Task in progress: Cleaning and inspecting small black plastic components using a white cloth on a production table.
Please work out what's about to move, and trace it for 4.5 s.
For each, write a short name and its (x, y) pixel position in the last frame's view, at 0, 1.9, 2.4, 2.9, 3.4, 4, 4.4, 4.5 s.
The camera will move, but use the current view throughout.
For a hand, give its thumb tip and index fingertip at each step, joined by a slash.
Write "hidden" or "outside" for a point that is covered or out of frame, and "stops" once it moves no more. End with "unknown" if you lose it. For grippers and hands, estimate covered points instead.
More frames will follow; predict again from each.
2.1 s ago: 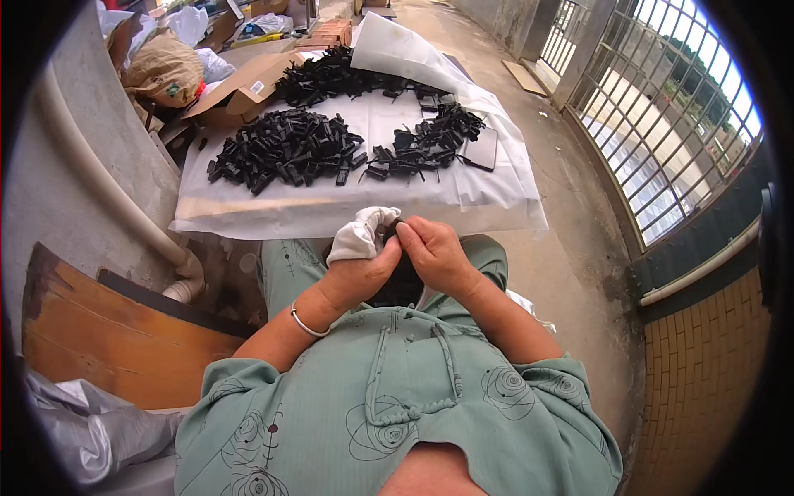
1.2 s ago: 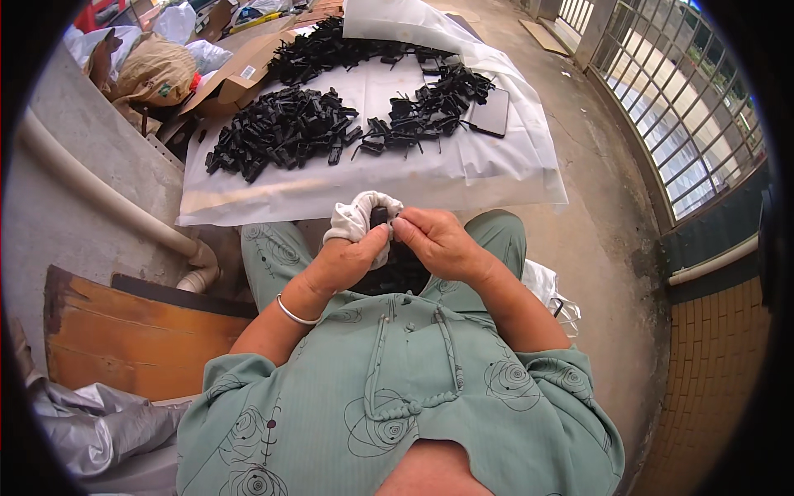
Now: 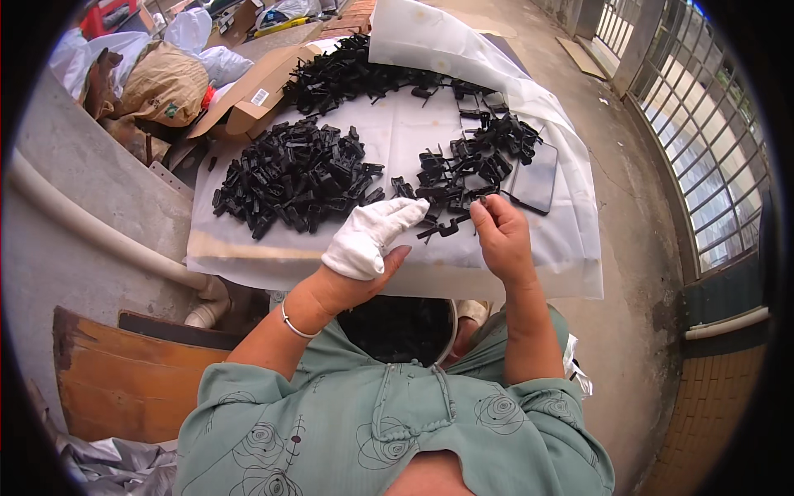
small black plastic component: (444, 227) (405, 257) (396, 254) (393, 249) hidden hidden hidden hidden
small black plastic component: hidden (393, 219) (393, 219) (393, 219) (399, 216) (401, 229) (407, 238) (406, 237)
left hand: (402, 242)/(422, 212) (407, 267)/(419, 247) (396, 263)/(404, 247) (390, 251)/(400, 235) (387, 216)/(394, 208) (408, 240)/(404, 219) (407, 253)/(412, 231) (408, 252)/(411, 233)
right hand: (482, 199)/(482, 208) (413, 267)/(415, 266) (401, 259)/(405, 272) (400, 253)/(406, 272) (422, 237)/(427, 252) (408, 248)/(425, 252) (418, 242)/(421, 254) (419, 245)/(421, 254)

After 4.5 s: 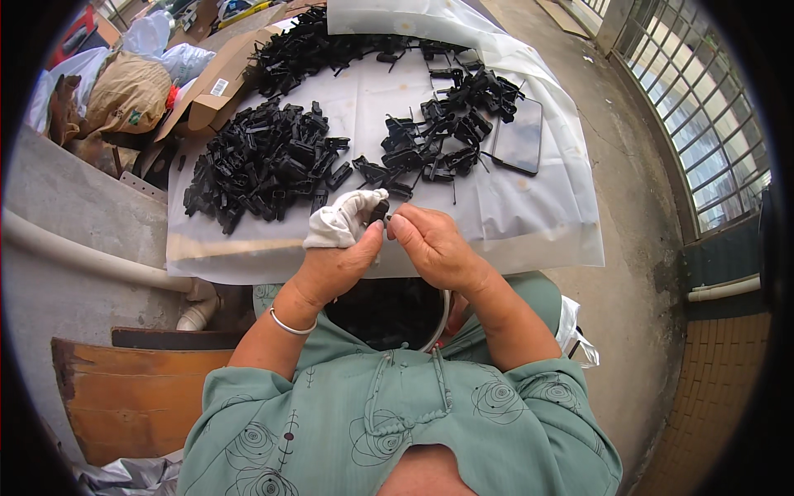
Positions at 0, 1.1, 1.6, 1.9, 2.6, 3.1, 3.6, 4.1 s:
small black plastic component: (378, 212) (377, 226) (372, 229) (366, 215) (368, 227) (349, 198) hidden hidden
small black plastic component: (398, 190) (398, 190) (398, 190) (398, 190) (398, 190) (398, 190) (383, 206) (396, 229)
left hand: (381, 228)/(383, 208) (382, 234)/(383, 206) (378, 237)/(377, 210) (376, 224)/(373, 194) (376, 238)/(382, 220) (354, 209)/(357, 176) (376, 222)/(370, 203) (393, 229)/(395, 206)
right hand: (392, 220)/(396, 229) (388, 221)/(392, 234) (381, 223)/(387, 241) (393, 223)/(394, 228) (388, 231)/(397, 240) (390, 216)/(396, 221) (406, 221)/(402, 214) (395, 221)/(409, 213)

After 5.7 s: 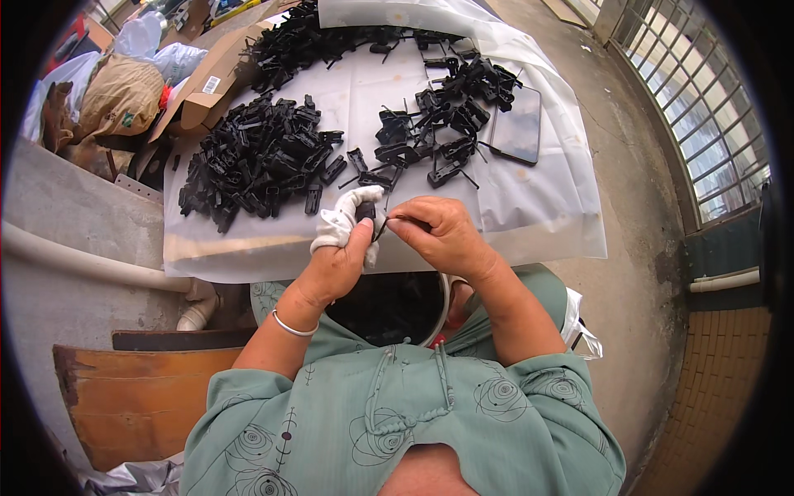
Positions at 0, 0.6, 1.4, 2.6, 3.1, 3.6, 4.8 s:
small black plastic component: (376, 180) (376, 180) (376, 180) (383, 202) (381, 197) (375, 203) (367, 213)
left hand: (369, 220)/(376, 194) (372, 229)/(382, 205) (366, 229)/(375, 211) (368, 211)/(379, 189) (372, 191)/(378, 184) (379, 217)/(378, 193) (375, 225)/(386, 198)
right hand: (394, 225)/(394, 219) (385, 246)/(396, 242) (374, 226)/(382, 231) (392, 191)/(396, 190) (369, 225)/(377, 217) (387, 207)/(395, 219) (383, 214)/(393, 218)

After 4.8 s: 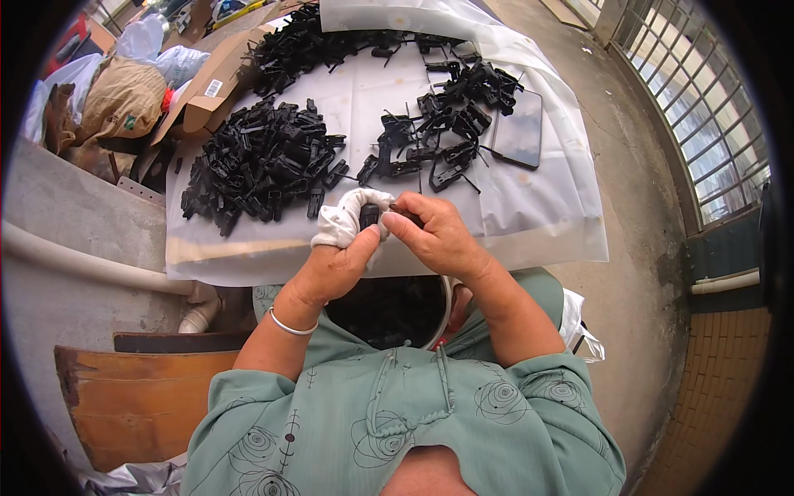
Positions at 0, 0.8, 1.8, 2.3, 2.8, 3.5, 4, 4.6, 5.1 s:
small black plastic component: (370, 217) (321, 189) hidden hidden hidden hidden hidden hidden hidden
small black plastic component: (367, 169) (367, 169) (382, 212) (378, 208) (350, 193) (373, 212) (354, 206) hidden hidden
small black plastic component: hidden hidden hidden hidden hidden hidden hidden (394, 182) (379, 210)
left hand: (377, 229)/(388, 202) (333, 197)/(337, 171) (378, 217)/(384, 200) (381, 223)/(382, 204) (352, 196)/(354, 175) (378, 220)/(389, 202) (361, 216)/(368, 195) (366, 210)/(382, 174) (390, 216)/(383, 192)
right hand: (385, 219)/(395, 222) (371, 199)/(383, 207) (379, 206)/(397, 211) (385, 211)/(390, 227) (390, 229)/(387, 217) (385, 213)/(393, 224) (363, 206)/(378, 219) (438, 174)/(445, 178) (411, 201)/(415, 198)

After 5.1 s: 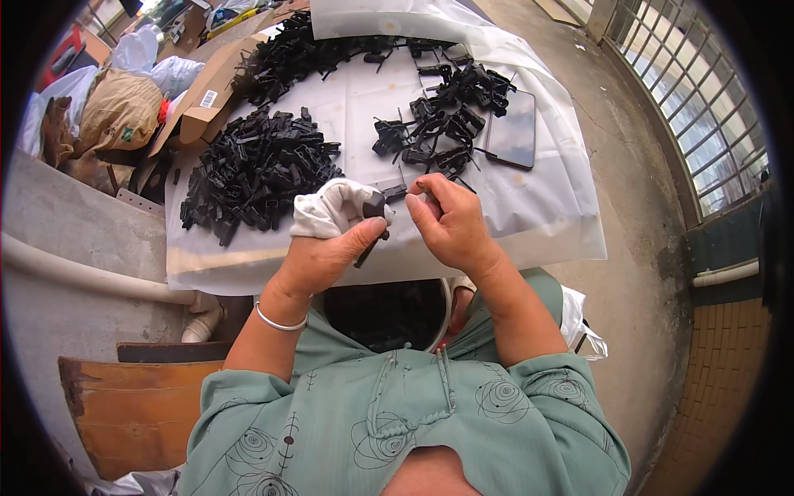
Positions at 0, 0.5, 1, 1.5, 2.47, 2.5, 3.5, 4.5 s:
small black plastic component: (373, 217) (381, 239) (392, 210) (383, 214) (378, 204) (370, 200) (374, 217) (357, 206)
left hand: (384, 223)/(377, 199) (380, 206)/(376, 189) (385, 212)/(390, 198) (386, 229)/(385, 203) (387, 215)/(379, 190) (383, 210)/(373, 185) (381, 225)/(388, 207) (365, 213)/(367, 182)
right hand: (405, 206)/(409, 203) (372, 250)/(379, 240) (374, 240)/(380, 228) (403, 215)/(408, 221) (397, 208)/(399, 214) (399, 205)/(401, 207) (388, 224)/(397, 231) (384, 214)/(395, 224)

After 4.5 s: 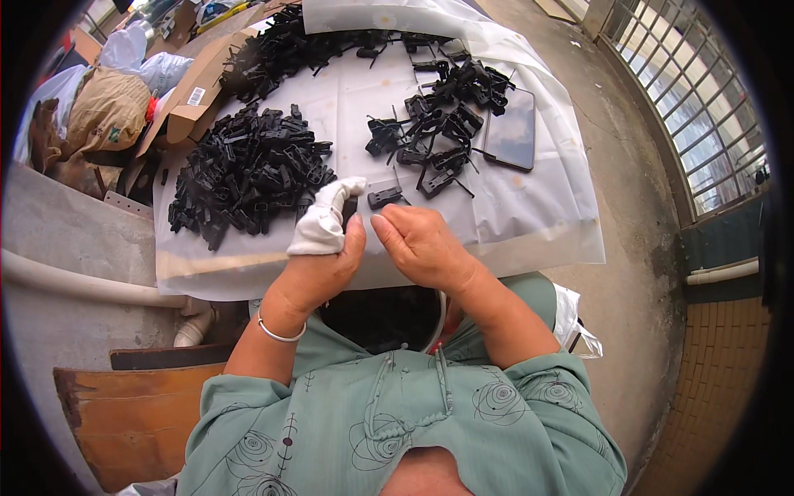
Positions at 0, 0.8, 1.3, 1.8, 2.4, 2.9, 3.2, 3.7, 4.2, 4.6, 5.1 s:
small black plastic component: (385, 197) (372, 202) (388, 216) (387, 216) (381, 218) (381, 213) (381, 210) (378, 212) stops
left hand: (358, 217)/(360, 185) (370, 209)/(364, 193) (379, 223)/(384, 204) (380, 225)/(383, 207) (380, 232)/(380, 211) (382, 227)/(379, 206) (381, 223)/(378, 202) (377, 225)/(375, 205) stops
right hand: (378, 218)/(389, 227) (378, 233)/(388, 233) (370, 258)/(373, 246) (388, 222)/(398, 220) (384, 221)/(394, 221) (388, 223)/(391, 224) stops

